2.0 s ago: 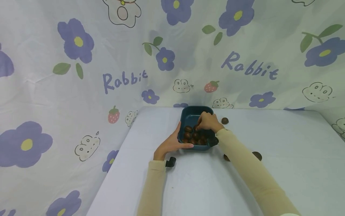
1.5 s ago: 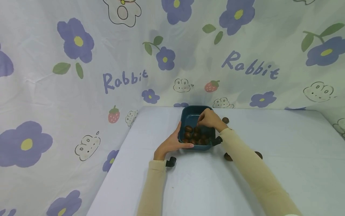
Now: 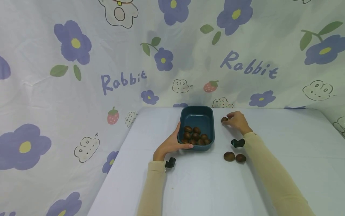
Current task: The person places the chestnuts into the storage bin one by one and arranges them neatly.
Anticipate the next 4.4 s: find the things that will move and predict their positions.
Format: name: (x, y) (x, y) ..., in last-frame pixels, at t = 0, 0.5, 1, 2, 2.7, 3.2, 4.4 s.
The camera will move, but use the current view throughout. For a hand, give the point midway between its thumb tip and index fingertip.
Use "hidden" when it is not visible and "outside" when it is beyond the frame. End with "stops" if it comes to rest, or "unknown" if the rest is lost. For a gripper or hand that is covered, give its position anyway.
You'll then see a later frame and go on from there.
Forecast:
brown chestnut: (224, 120) (224, 120) (223, 119) (214, 118) (208, 123) (206, 127) (205, 130)
right hand: (221, 120) (220, 121) (219, 120) (210, 119) (203, 124) (200, 128) (198, 132)

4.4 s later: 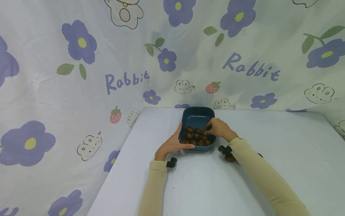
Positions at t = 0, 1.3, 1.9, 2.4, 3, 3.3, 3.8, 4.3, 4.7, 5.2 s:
brown chestnut: (260, 155) (260, 155) (260, 155) (257, 156) (257, 156) (257, 155) (249, 141) (233, 126) (220, 119) (206, 113)
right hand: (200, 132) (238, 133) (253, 147) (252, 158) (254, 160) (253, 158) (246, 144) (229, 129) (215, 120) (202, 115)

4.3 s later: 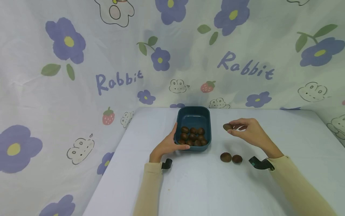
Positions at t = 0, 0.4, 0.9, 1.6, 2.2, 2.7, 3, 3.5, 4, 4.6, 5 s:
brown chestnut: (228, 127) (215, 119) (201, 113) (190, 115) (189, 121) (189, 125) stops
right hand: (224, 129) (210, 120) (197, 115) (186, 116) (184, 123) (184, 126) (183, 126) (187, 118) (213, 126) (229, 141) (228, 148)

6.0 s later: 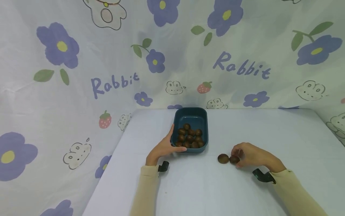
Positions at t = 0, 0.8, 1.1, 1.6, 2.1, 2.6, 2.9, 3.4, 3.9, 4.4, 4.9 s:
brown chestnut: (234, 160) (236, 151) (233, 143) (224, 128) (213, 120) (205, 118) (201, 119) (197, 123) (196, 126) stops
right hand: (229, 165) (231, 155) (229, 145) (219, 129) (209, 121) (201, 119) (197, 120) (192, 123) stops

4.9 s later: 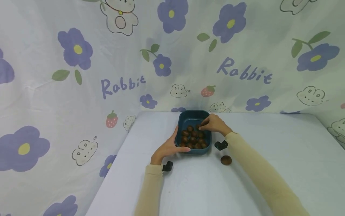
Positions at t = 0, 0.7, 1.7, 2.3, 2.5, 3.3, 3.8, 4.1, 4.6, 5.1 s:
brown chestnut: (226, 160) (226, 160) (226, 160) (226, 160) (226, 160) (228, 152) (226, 140) (222, 133) (215, 125) (207, 124)
right hand: (195, 127) (220, 135) (224, 158) (221, 161) (221, 162) (222, 154) (222, 141) (219, 134) (211, 125) (203, 125)

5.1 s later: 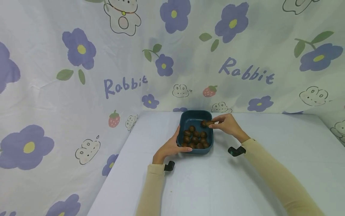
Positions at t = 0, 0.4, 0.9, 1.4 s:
brown chestnut: (209, 124) (206, 125) (203, 127) (202, 129)
right hand: (205, 125) (201, 126) (198, 127) (197, 128)

